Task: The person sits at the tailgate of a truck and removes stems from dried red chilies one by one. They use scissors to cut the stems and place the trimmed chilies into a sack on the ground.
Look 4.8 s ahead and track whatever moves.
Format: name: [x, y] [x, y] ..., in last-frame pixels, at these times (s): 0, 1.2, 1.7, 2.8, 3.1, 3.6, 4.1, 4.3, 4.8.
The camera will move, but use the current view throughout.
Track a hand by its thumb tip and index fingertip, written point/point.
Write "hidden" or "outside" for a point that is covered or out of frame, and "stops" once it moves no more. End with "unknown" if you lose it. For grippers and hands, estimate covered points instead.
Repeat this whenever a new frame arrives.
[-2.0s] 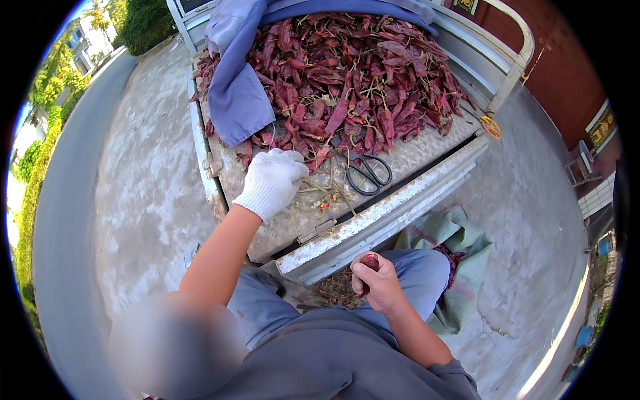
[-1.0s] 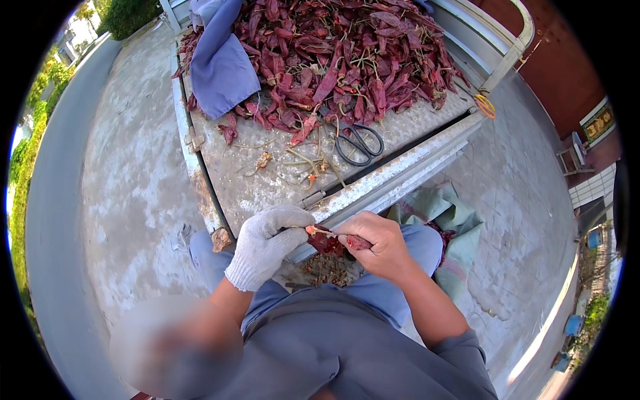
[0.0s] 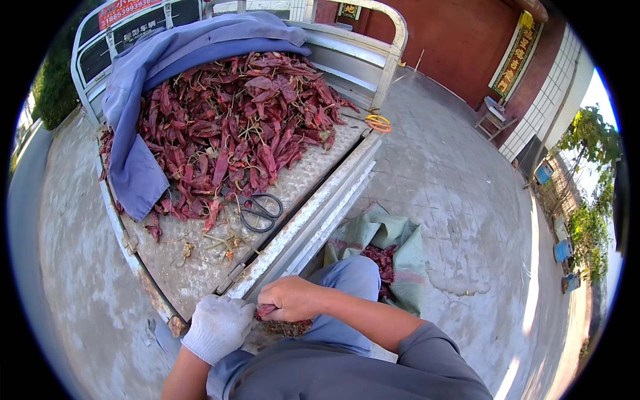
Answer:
small dried red chili: [266, 311] [296, 276] [287, 278] [277, 276] [390, 230] hidden hidden hidden hidden
wide dark red chili: hidden [291, 302] [287, 303] [276, 311] [376, 256] hidden hidden hidden hidden
chili stem scrap: [187, 250] [187, 250] [186, 255] [239, 292] hidden hidden hidden hidden hidden
short wrinkled red chili: [154, 229] [154, 229] [154, 229] [154, 229] [154, 229] [159, 234] [250, 308] [252, 307] [256, 304]
left hand: [246, 323]/[240, 319] [234, 315]/[224, 295] [185, 263]/[181, 262] [245, 305]/[237, 310] [213, 295]/[202, 283] [159, 261]/[158, 257] [237, 316]/[234, 307] [240, 318]/[236, 313] [247, 316]/[241, 315]
right hand: [264, 322]/[270, 309] [283, 286]/[280, 289] [268, 293]/[268, 290] [264, 282]/[269, 291] [370, 235]/[370, 236] [368, 246]/[368, 239] [250, 309]/[251, 301] [255, 310]/[259, 305] [253, 311]/[257, 316]

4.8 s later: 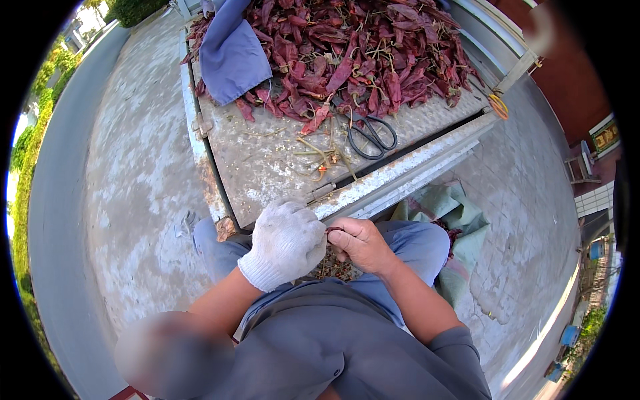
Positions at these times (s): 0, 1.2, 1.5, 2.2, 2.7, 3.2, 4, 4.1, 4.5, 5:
short wrinkled red chili: [333, 232] [371, 226] hidden hidden hidden hidden hidden hidden hidden hidden
dark shriveled chili: hidden hidden [312, 177] [341, 234] [334, 238] [373, 226] [352, 212] [352, 209] [353, 197] [353, 182]
long red chili: hidden hidden hidden hidden hidden hidden [280, 137] [289, 153] [324, 162] [333, 190]
purplish dried chili: hidden [286, 100] [286, 100] [286, 100] [286, 100] [286, 100] [264, 122] [268, 136] [292, 157] [292, 157]
left hand: [316, 241]/[310, 238] [275, 133]/[278, 120] [297, 185]/[294, 173] [320, 247]/[319, 232] [315, 247]/[313, 237] [300, 211]/[295, 189] [253, 160]/[248, 148] [262, 176]/[258, 161] [276, 194]/[279, 169] [261, 171]/[243, 127]
right hand: [326, 238]/[325, 245] [354, 236]/[355, 232] [309, 183]/[312, 171] [340, 239]/[344, 228] [329, 244]/[333, 249] [364, 227]/[363, 227] [336, 212]/[337, 210] [324, 187]/[325, 188] [327, 156]/[330, 156] [330, 187]/[329, 180]

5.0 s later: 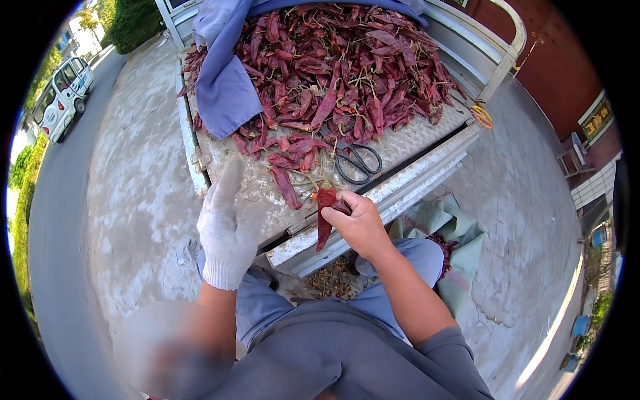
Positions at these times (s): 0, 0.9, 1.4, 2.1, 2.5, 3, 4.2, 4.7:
black-handled scissors: [353, 158] [353, 158] [353, 158] [352, 157] [357, 166] [341, 242] [273, 217] [251, 175]
dark shriveled chili: [343, 207] [354, 235] hidden hidden hidden hidden hidden hidden
long red chili: [325, 216] [346, 252] [297, 259] [305, 244] [305, 236] [293, 233] [264, 242] [243, 245]
purplish dried chili: [286, 188] [286, 188] [286, 188] [286, 188] [286, 188] [286, 188] [286, 188] [279, 175]
left hand: [258, 203]/[240, 164] [331, 237]/[336, 216] [296, 244]/[307, 227] [304, 252]/[314, 237] [305, 242]/[314, 230] [291, 241]/[299, 231] [261, 243]/[270, 239] [240, 244]/[249, 238]
right hand: [322, 213]/[320, 207] [329, 248]/[334, 240] [442, 225]/[453, 214] [376, 172]/[379, 165] [348, 170]/[355, 183] [341, 279]/[355, 248] [285, 239]/[307, 225] [275, 187]/[288, 175]

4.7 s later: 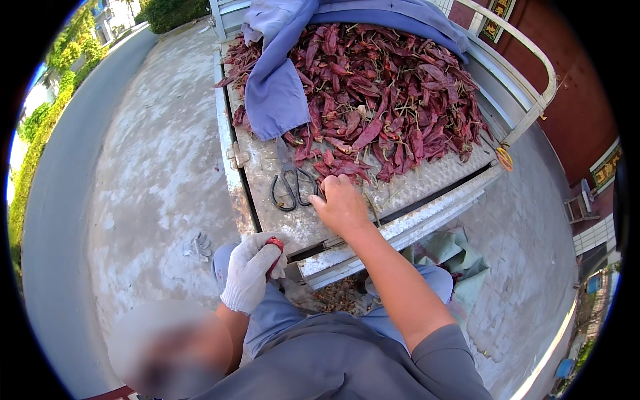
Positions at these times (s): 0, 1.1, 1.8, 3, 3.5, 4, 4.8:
long red chili: [274, 250] [363, 273] [364, 301] hidden hidden hidden hidden
purplish dried chili: [323, 187] [366, 250] [356, 279] hidden hidden hidden hidden
dried red chili: hidden hidden hidden hidden [344, 230] [346, 270] [393, 232]
left hand: [272, 249]/[280, 243] [336, 250]/[352, 225] [326, 280]/[327, 274] [308, 163]/[314, 158] [322, 234]/[322, 225] [332, 275]/[330, 270] [336, 294]/[332, 282]
right hand: [311, 197]/[325, 187] [363, 258]/[364, 256] [347, 290]/[355, 280] [433, 259]/[432, 254] [351, 239]/[353, 215] [340, 284]/[348, 269] [384, 231]/[381, 231]

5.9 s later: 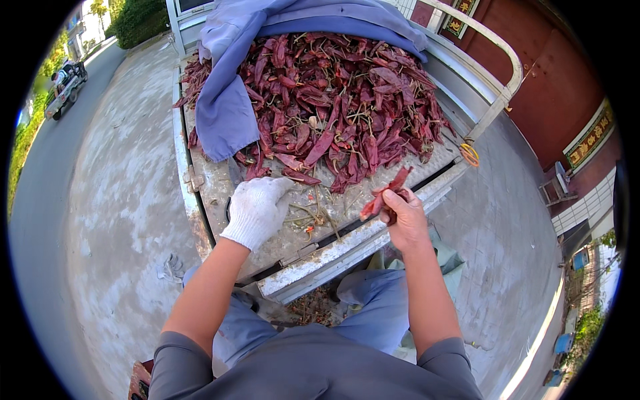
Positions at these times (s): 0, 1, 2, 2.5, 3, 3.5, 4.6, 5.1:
black-handled scissors: [250, 207] [250, 207] [250, 207] [250, 207] [250, 207] [239, 198] [290, 277] [270, 258]
stubby red chili: hidden [284, 201] [316, 249] [333, 273] [265, 272] [253, 282] [253, 263] [231, 251]
left hand: [285, 198]/[287, 192] [273, 207]/[276, 199] [308, 293]/[302, 286] [323, 288]/[324, 258] [261, 278]/[269, 266] [248, 287]/[251, 272] [250, 267]/[250, 259] [229, 255]/[230, 254]
right hand: [386, 194]/[382, 191] [410, 248]/[405, 241] [320, 289]/[321, 293] [334, 279]/[331, 275] [286, 249]/[285, 239] [255, 213]/[267, 205] [296, 308]/[309, 272] [280, 277]/[299, 260]

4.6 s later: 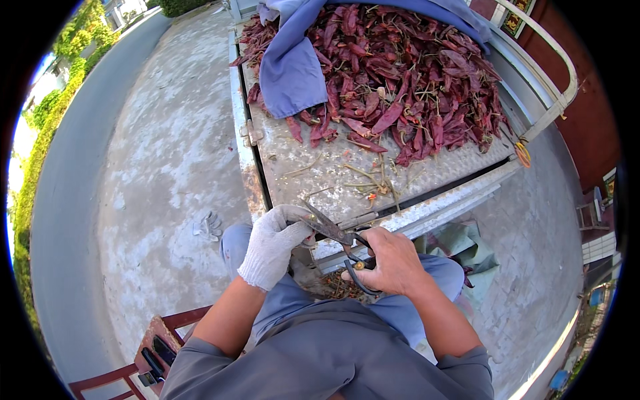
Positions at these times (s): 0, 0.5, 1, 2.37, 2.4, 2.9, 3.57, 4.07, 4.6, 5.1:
black-handled scissors: [345, 242] [324, 222] [316, 180] stops
stubby red chili: [306, 224] [284, 210] [295, 207] [389, 220] [385, 223] [375, 228] [424, 245] [451, 254] hidden hidden
pale brownish chili: hidden hidden hidden [361, 210] [361, 213] [375, 204] [363, 239] [457, 239] hidden hidden
left hand: [302, 228]/[303, 219] [281, 213]/[281, 212] [290, 210]/[292, 203] [356, 225]/[358, 201] [356, 226]/[358, 204] [358, 240]/[359, 214] [344, 248]/[342, 240] [353, 269]/[357, 255] [345, 267]/[351, 254] [327, 248]/[329, 236]
right hand: [344, 278]/[361, 242] [331, 243]/[352, 228] [312, 202]/[317, 187] [362, 227]/[366, 203] [360, 227]/[364, 203] [377, 213]/[365, 212] [360, 244]/[365, 245] [459, 236]/[450, 240] [424, 199]/[426, 190] [364, 157]/[368, 147]

